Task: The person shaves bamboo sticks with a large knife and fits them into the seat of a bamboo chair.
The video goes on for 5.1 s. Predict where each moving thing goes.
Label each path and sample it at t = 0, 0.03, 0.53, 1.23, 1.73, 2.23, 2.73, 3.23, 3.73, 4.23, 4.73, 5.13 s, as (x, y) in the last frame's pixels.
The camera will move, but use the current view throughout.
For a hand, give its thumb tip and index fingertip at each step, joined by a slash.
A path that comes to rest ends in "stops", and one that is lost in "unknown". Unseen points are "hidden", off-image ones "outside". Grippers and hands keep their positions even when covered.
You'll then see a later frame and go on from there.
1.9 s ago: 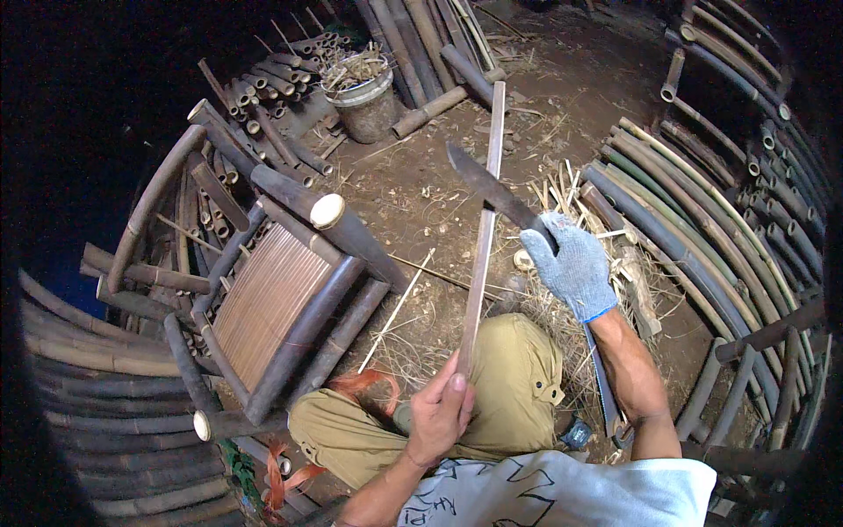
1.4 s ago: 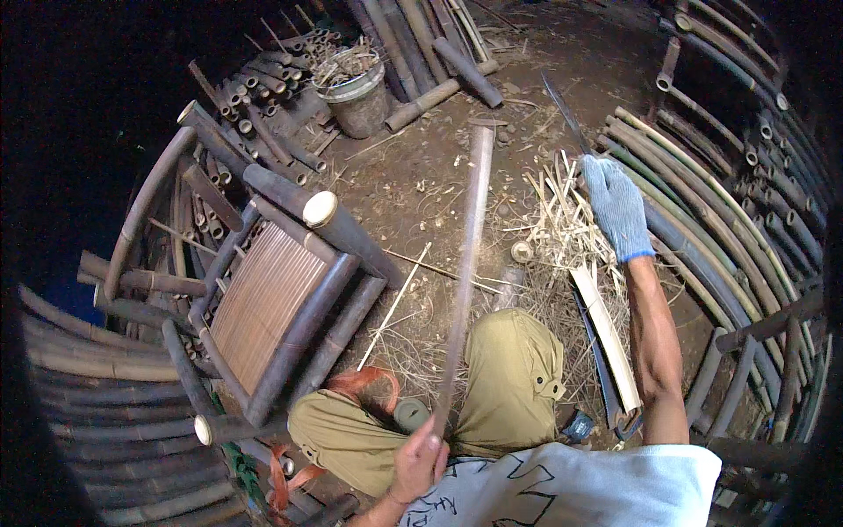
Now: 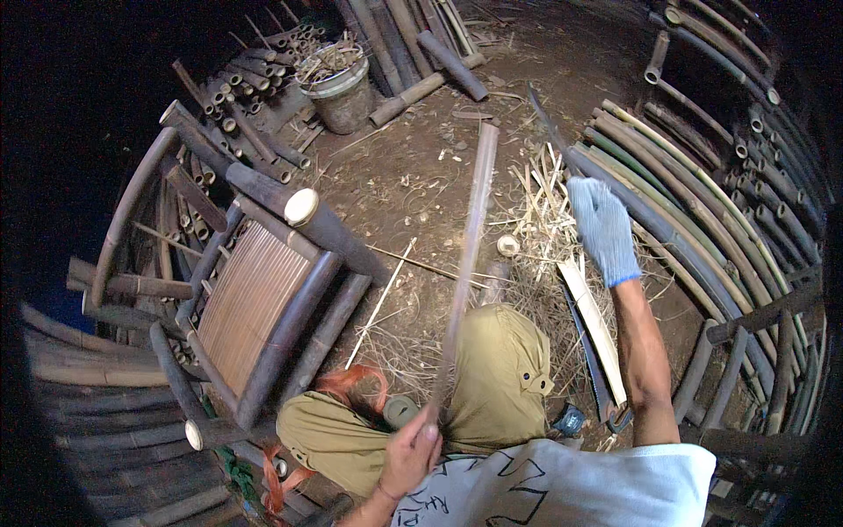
large knife: (558, 142) (548, 158) (495, 226) (447, 306) (481, 239) (446, 286) (485, 231) (524, 169) (449, 275) (528, 163) (444, 203) (483, 155)
thin bamboo slat: (464, 279) (453, 271) (470, 274) (444, 237) (474, 278) (444, 275) (472, 313) (431, 291) (455, 250) (484, 336) (380, 356) (438, 300)
left hand: (434, 426)/(441, 405) (432, 419)/(439, 400) (445, 388)/(441, 365) (417, 311)/(440, 339) (445, 369)/(457, 336) (415, 375)/(429, 343) (430, 418)/(444, 388) (405, 416)/(417, 384) (448, 330)/(456, 307) (446, 435)/(451, 407) (416, 293)/(416, 267) (429, 345)/(437, 322)
right hand: (559, 194)/(570, 202) (557, 197)/(568, 204) (506, 252)/(530, 246) (468, 329)/(497, 303) (499, 270)/(526, 262) (474, 311)/(503, 288) (501, 259)/(527, 251) (543, 212)/(552, 210) (469, 301)/(497, 281) (543, 201)/(556, 206) (425, 247)/(432, 271) (484, 198)/(497, 189)

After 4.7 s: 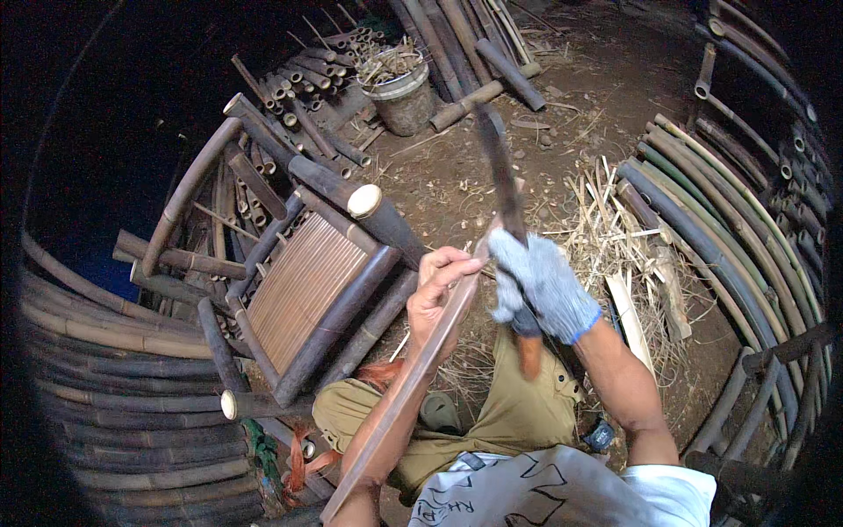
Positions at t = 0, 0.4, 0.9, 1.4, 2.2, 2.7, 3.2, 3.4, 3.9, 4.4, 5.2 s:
large knife: (508, 204) (546, 162) (507, 246) (583, 166) (548, 213) (511, 271) (544, 224) (615, 159) (528, 280) (657, 186) (624, 221)
thin bamboo slat: (435, 343) (495, 296) (490, 292) (510, 332) (522, 300) (496, 293) (517, 322) (519, 347) (531, 292) (526, 324) (520, 320)
left hand: (476, 286)/(478, 262) (482, 337)/(491, 318) (484, 340)/(481, 315) (475, 409)/(478, 382) (506, 358)/(508, 326) (474, 327)/(501, 308) (488, 366)/(509, 339) (477, 400)/(501, 376) (520, 323)/(531, 309) (497, 377)/(502, 352) (518, 342)/(518, 313)
right hand: (489, 244)/(493, 267) (546, 203)/(558, 196) (523, 276)/(550, 265) (592, 208)/(609, 211) (560, 250)/(579, 247) (538, 302)/(565, 283) (559, 255)/(581, 242) (618, 199)/(629, 201) (541, 307)/(568, 285) (644, 209)/(633, 205) (596, 262)/(582, 243)

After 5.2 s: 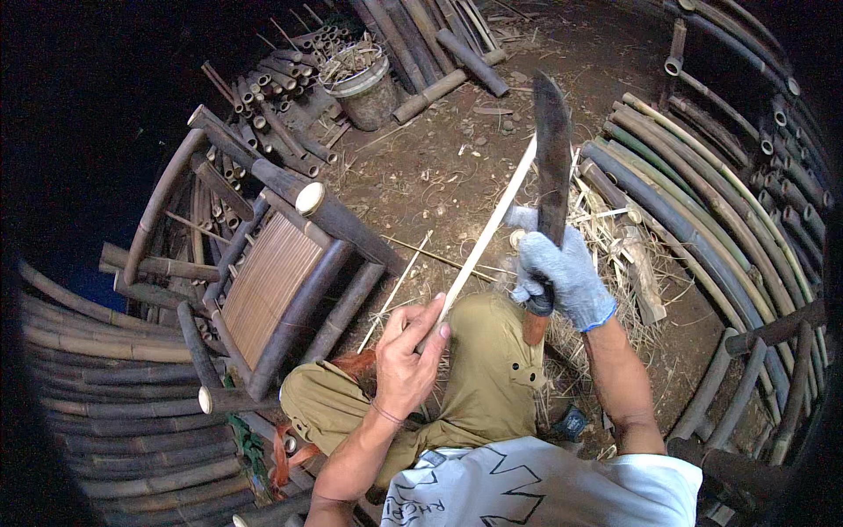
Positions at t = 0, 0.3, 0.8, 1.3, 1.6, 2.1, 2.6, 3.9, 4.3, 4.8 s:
large knife: (552, 198) (608, 191) hidden hidden hidden hidden hidden hidden hidden hidden
thin bamboo slat: (445, 306) (352, 242) (220, 278) (234, 262) (249, 262) (244, 269) (239, 268) (248, 261) stops
thin binding wire: hidden hidden hidden hidden hidden hidden hidden (245, 238) (268, 239) (289, 240)
left hand: (444, 328)/(442, 299) (348, 273)/(347, 243) (222, 272)/(221, 282) (237, 255)/(237, 262) (260, 249)/(259, 246) (248, 272)/(247, 280) (241, 269)/(245, 276) (266, 266)/(256, 260) (261, 242)/(265, 244) (282, 244)/(284, 248)
right hand: (517, 243)/(509, 225) (572, 217)/(573, 231) (570, 312)/(593, 289) (386, 166)/(390, 136) (298, 187)/(294, 163) (284, 207)/(278, 205) (278, 217)/(278, 212) (252, 237)/(261, 235) (228, 158)/(228, 150) (296, 237)/(300, 237)

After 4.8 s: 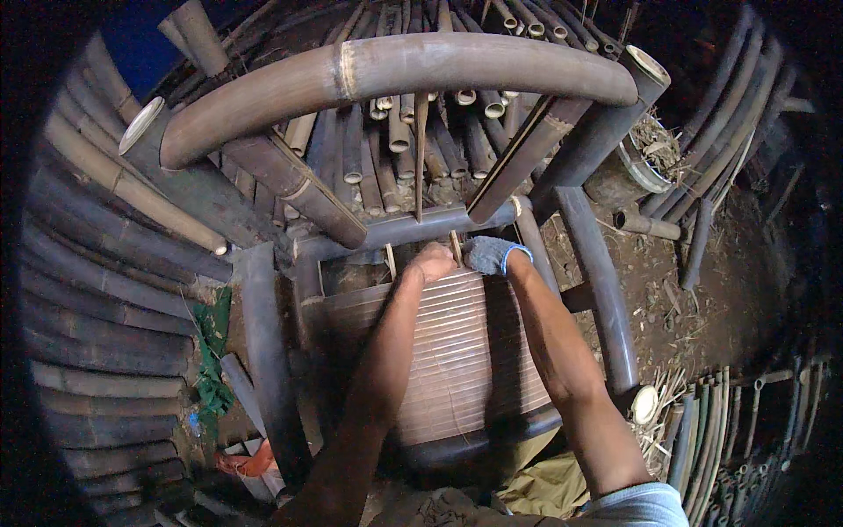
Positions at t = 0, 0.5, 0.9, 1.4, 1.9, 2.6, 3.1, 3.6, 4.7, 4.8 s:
thin binding wire: (460, 263) (458, 269) hidden hidden hidden (487, 300) hidden hidden hidden hidden
left hand: (455, 268)/(447, 267) (453, 267)/(452, 265) (448, 256)/(441, 258) (449, 267)/(436, 277) (442, 269)/(433, 278) (445, 271)/(439, 273) (432, 379)/(460, 370) (445, 324)/(443, 317) (398, 276)/(395, 271) (397, 278)/(394, 274)
right hand: (468, 265)/(469, 265) (468, 272)/(468, 263) (631, 319)/(618, 330) (482, 257)/(487, 260) (531, 251)/(520, 248) (524, 332)/(528, 340) (696, 350)/(709, 343) (515, 373)/(512, 372) (395, 288)/(402, 275) (426, 304)/(429, 302)

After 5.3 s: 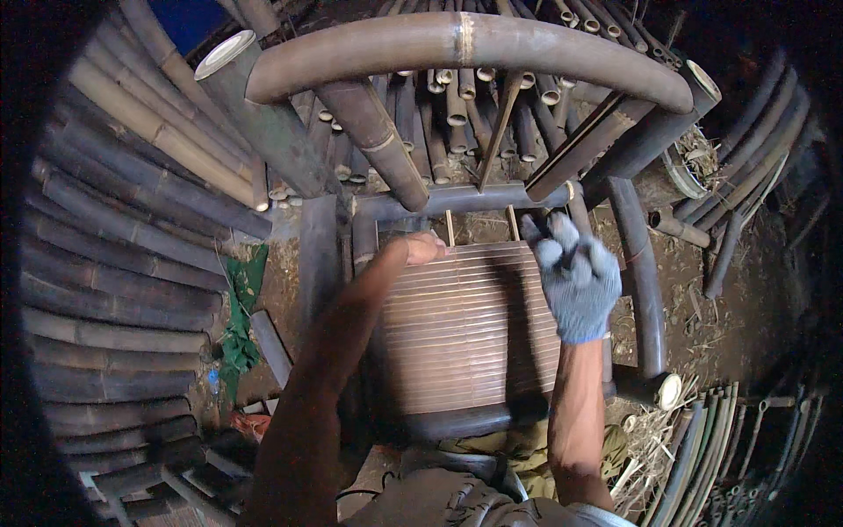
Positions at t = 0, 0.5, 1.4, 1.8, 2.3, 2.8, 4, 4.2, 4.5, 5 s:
large knife: hidden hidden hidden (611, 479) (611, 479) (611, 479) (611, 479) (612, 483) (611, 499) (658, 508)
wide curved bamboo section: (611, 495) (611, 495) (611, 495) (611, 495) (608, 489) (640, 485) (609, 432) (615, 434) (630, 453) (644, 476)
left hand: (447, 252)/(446, 259) (452, 256)/(450, 259) (544, 270)/(550, 232) (553, 346)/(555, 308) (590, 460)/(589, 455) (646, 471)/(646, 455) (610, 433)/(611, 417) (622, 432)/(622, 419) (635, 454)/(643, 447) (637, 485)/(646, 481)
right hand: (592, 244)/(557, 240) (452, 297)/(465, 314) (609, 498)/(617, 490) (587, 517)/(597, 519) (592, 501)/(599, 501) (626, 507)/(630, 496) (584, 494)/(599, 487) (595, 495)/(612, 490) (597, 504)/(619, 499) outside/(636, 516)

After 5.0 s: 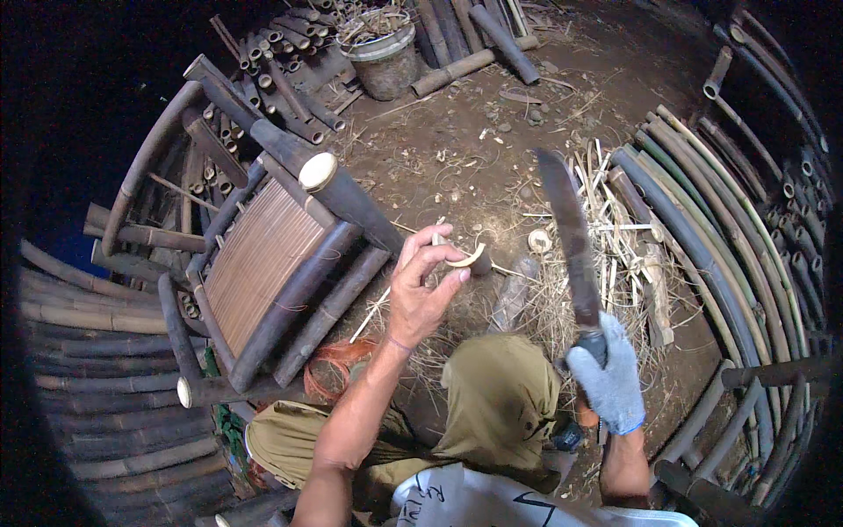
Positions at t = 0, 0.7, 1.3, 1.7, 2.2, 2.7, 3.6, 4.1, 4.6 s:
large knife: (581, 279) (492, 295) (504, 277) (508, 239) (493, 242) (496, 241) (498, 291) (542, 332) (546, 269)
wide curved bamboo section: (468, 258) (481, 276) (487, 268) (487, 265) (470, 250) (464, 241) (454, 230) (435, 225) (435, 225)
narrow split bamboo piece: hidden hidden hidden hidden hidden hidden (477, 218) (492, 213) (516, 251)
left hand: (463, 276)/(455, 259) (479, 300)/(477, 281) (463, 256)/(461, 218) (535, 210)/(510, 200) (496, 182)/(486, 178) (503, 178)/(482, 186) (461, 168)/(454, 171) (473, 169)/(470, 152) (509, 238)/(505, 218)
right hand: (570, 357)/(584, 322) (515, 364)/(527, 318) (527, 343)/(531, 311) (524, 289)/(523, 262) (503, 268)/(512, 263) (505, 264)/(520, 263) (501, 316)/(507, 323) (536, 354)/(546, 340) (544, 338)/(557, 304)

